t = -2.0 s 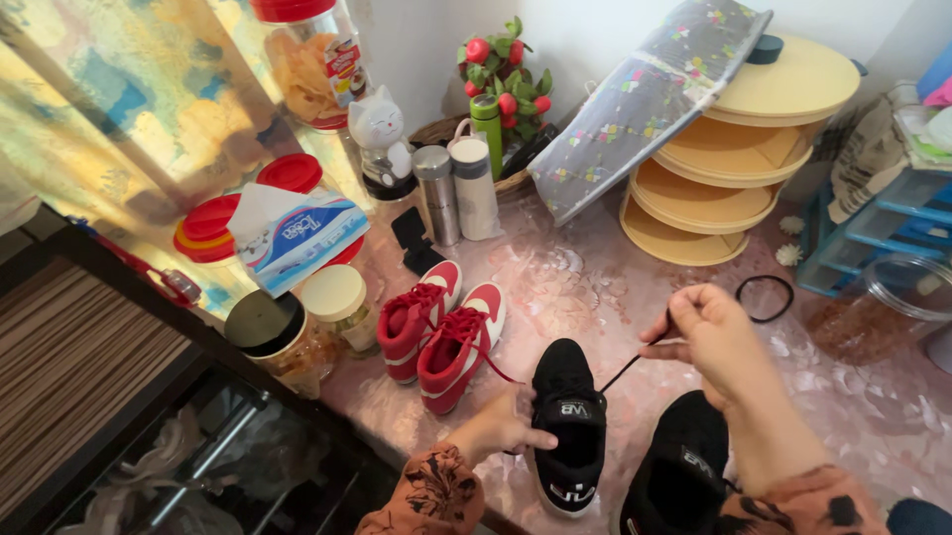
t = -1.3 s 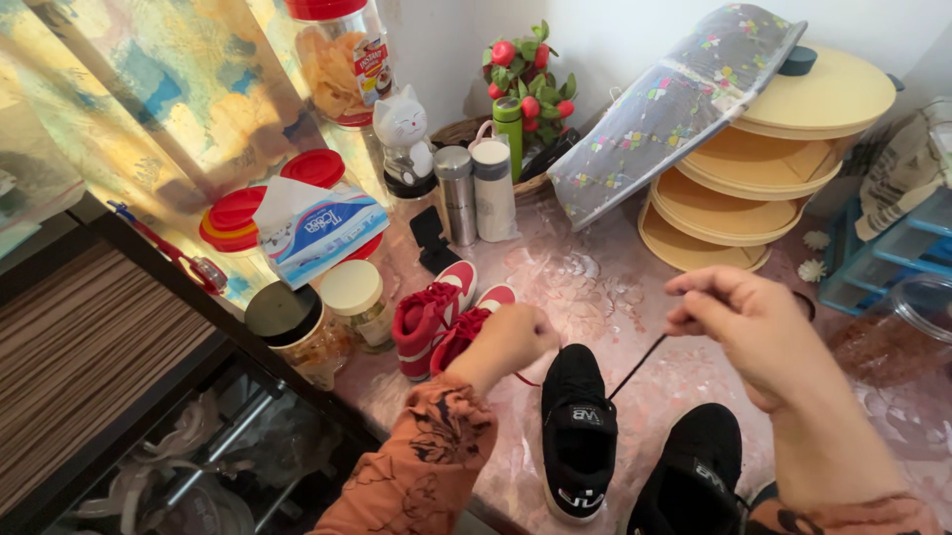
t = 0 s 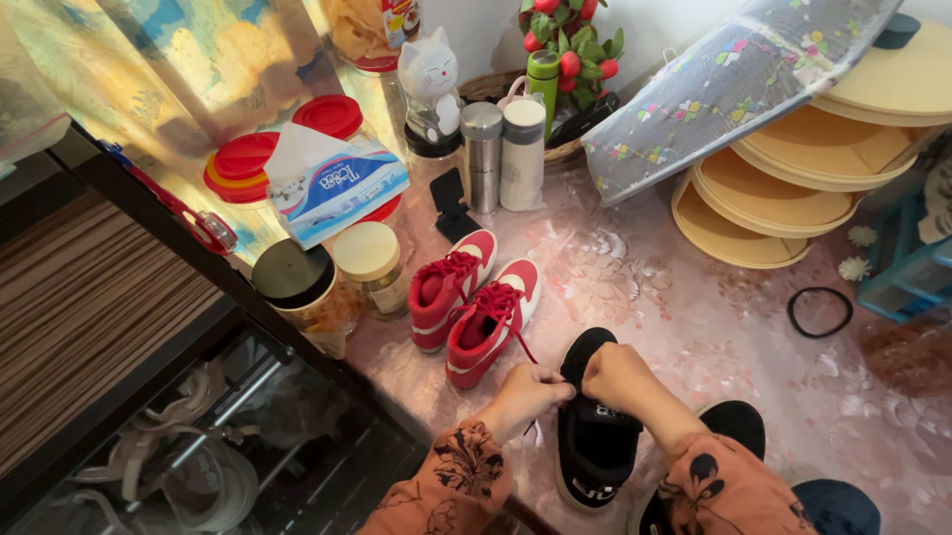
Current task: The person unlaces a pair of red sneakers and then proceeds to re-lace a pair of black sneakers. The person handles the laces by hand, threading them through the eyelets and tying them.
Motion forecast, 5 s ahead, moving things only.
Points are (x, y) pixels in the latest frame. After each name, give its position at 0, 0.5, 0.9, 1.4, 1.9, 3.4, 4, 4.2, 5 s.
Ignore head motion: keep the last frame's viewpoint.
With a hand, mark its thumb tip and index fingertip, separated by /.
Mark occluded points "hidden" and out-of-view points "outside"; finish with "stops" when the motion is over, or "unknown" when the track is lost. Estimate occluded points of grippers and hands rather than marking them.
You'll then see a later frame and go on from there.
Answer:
black shoelace: (571, 392) (558, 369) (523, 353) (524, 356) (603, 291) (613, 397) (626, 399) (630, 399) (634, 404)
left hand: (571, 391)/(569, 393) (562, 383)/(558, 373) (488, 333)/(479, 327) (478, 326)/(474, 324) (518, 322)/(497, 311) (616, 385)/(611, 381) (621, 393)/(618, 389) (629, 401)/(622, 390) (645, 409)/(625, 396)
right hand: (589, 385)/(590, 380) (574, 390)/(569, 369) (572, 389)/(585, 381) (557, 382)/(549, 344) (629, 303)/(621, 299) (632, 401)/(625, 397) (641, 400)/(633, 400) (644, 399)/(635, 400) (647, 413)/(638, 401)

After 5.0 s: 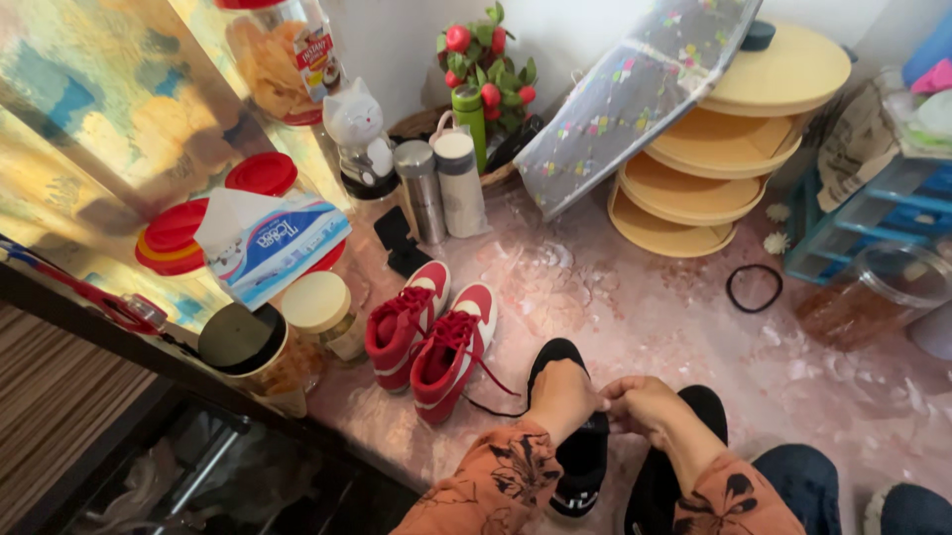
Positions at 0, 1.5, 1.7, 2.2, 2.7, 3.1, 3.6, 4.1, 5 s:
black sneaker: (577, 434) (528, 406) (517, 402) stops
black sneaker: (674, 461) (674, 461) (674, 461) (674, 461) (674, 481) (648, 485) (643, 466) stops
black shoelace: (601, 403) (577, 401) (552, 392) (554, 421) stops
black shoelace: hidden hidden hidden hidden outside outside (736, 522) (755, 432) (671, 364)
left hand: (604, 406)/(584, 398) (502, 403)/(537, 364) (488, 397)/(527, 360) (627, 426)/(648, 388) (636, 459)/(665, 430) (613, 468)/(613, 418) (726, 475)/(717, 454) (781, 359)/(801, 373) (595, 239)/(611, 235)
right hand: (610, 409)/(600, 400) (607, 378)/(607, 369) (551, 395)/(557, 381) (637, 424)/(636, 403) (690, 494)/(683, 467) (691, 498)/(670, 478) (745, 503)/(739, 497) (818, 430)/(783, 371) (789, 434)/(774, 430)

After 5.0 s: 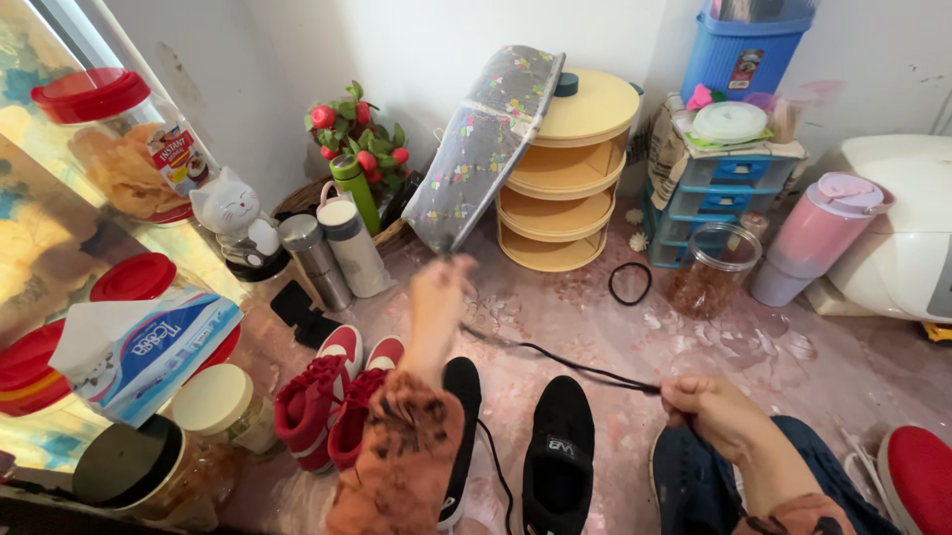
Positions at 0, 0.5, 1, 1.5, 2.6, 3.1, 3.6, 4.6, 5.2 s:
black shoelace: (558, 360) (627, 402) (619, 449) (610, 479) (614, 488) (613, 496) (609, 490) (604, 490) (602, 483)
left hand: (465, 268)/(478, 263) (643, 407)/(635, 400) (614, 410)/(619, 417) (614, 418)/(616, 409) (554, 425)/(561, 421) (563, 428)/(561, 425) (565, 429)/(564, 422) (555, 425)/(555, 423) (547, 431)/(529, 396)
right hand: (662, 392)/(652, 393) (636, 394)/(630, 388) (627, 385)/(621, 373) (607, 408)/(608, 400) (592, 430)/(593, 427) (582, 437)/(584, 436) (589, 433)/(589, 428) (567, 423)/(565, 411) (548, 406)/(553, 405)

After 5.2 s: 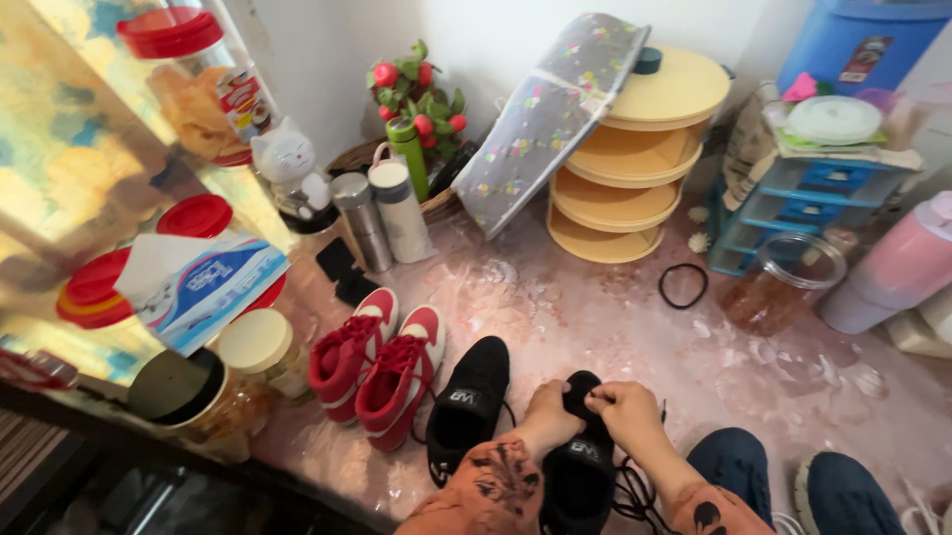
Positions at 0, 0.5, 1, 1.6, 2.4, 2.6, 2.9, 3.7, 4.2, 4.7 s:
black sneaker: (580, 453) (586, 460) (581, 461) (582, 462) (583, 458) (583, 456) (583, 451) (600, 459) stops
black shoelace: (634, 487) (614, 455) (638, 481) (635, 490) (648, 437) (648, 435) (644, 474) (560, 341) (561, 356) (627, 331)
left hand: (582, 424)/(567, 386) (585, 423)/(572, 388) (566, 408)/(564, 407) (561, 407)/(562, 406) (562, 411)/(562, 409) (564, 411)/(562, 409) (543, 399)/(541, 394) (516, 233)/(521, 236) (592, 252)/(596, 248) (629, 250)/(634, 247)
right hand: (587, 400)/(592, 400) (547, 302)/(547, 303) (596, 403)/(598, 395) (577, 416)/(576, 413) (577, 413)/(577, 413) (573, 411)/(575, 409) (564, 452)/(578, 413) (621, 471)/(617, 464) (647, 403)/(646, 408) (669, 301)/(663, 292)

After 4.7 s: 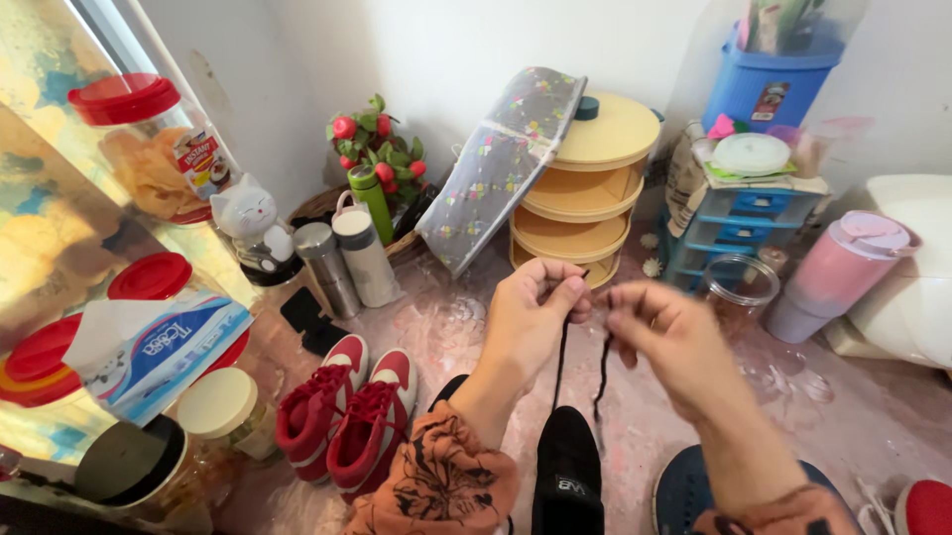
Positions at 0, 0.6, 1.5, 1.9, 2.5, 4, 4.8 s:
black shoelace: (583, 357) (589, 345) (589, 342) (593, 336) (604, 307) (645, 296) (644, 298)
left hand: (577, 281)/(581, 278) (590, 282)/(584, 270) (544, 430)/(534, 429) (536, 416)/(524, 414) (535, 421)/(529, 415) (646, 214)/(649, 185) (669, 159)/(673, 153)
right hand: (619, 325)/(613, 316) (613, 291)/(608, 284) (602, 276)/(597, 264) (610, 259)/(608, 250) (639, 204)/(638, 199) (701, 128)/(698, 110) (702, 122)/(694, 112)

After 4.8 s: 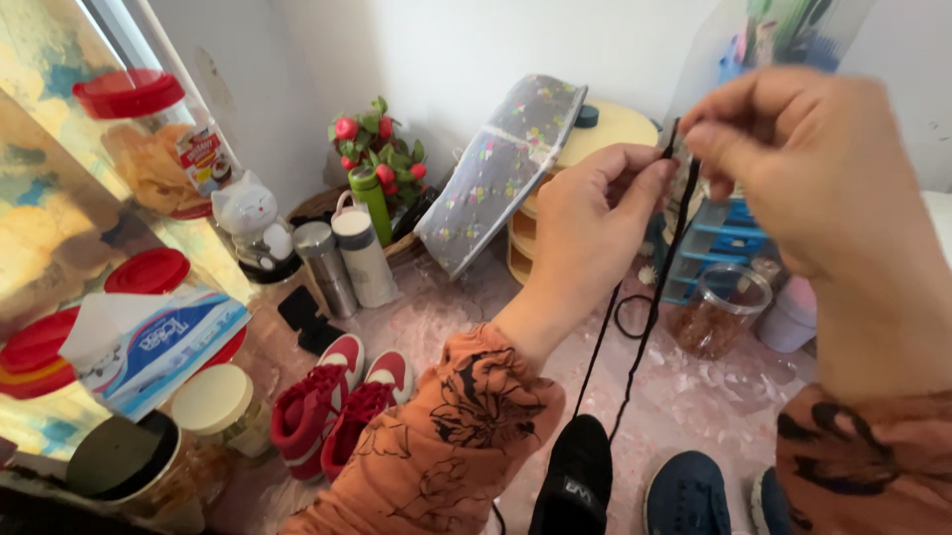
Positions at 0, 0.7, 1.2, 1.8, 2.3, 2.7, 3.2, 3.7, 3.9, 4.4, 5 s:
black sneaker: (574, 483) (575, 481) (573, 490) (589, 465) (589, 465) (589, 465) (589, 465) (580, 481) (581, 477) (569, 486) (570, 502)
black shoelace: (637, 297) (654, 299) (622, 431) (636, 443) (648, 326) (640, 321) (642, 309) (636, 315) (643, 309) (628, 378) (521, 393)
left hand: (664, 164)/(668, 159) (567, 415)/(571, 414) (592, 448)/(603, 433) (609, 341)/(619, 354) (619, 269)/(634, 278) (657, 227)/(666, 227) (574, 425)/(578, 412) (556, 424)/(552, 416) (571, 424)/(565, 417) (621, 291)/(630, 291) (572, 455)/(553, 448)
right hand: (696, 130)/(688, 120) (699, 133)/(693, 129) (656, 398)/(648, 394) (684, 402)/(671, 381) (674, 228)/(661, 206) (682, 224)/(671, 204) (687, 180)/(682, 178) (689, 185)/(684, 183) (697, 179)/(692, 177) (675, 298)/(665, 276) (639, 415)/(613, 386)

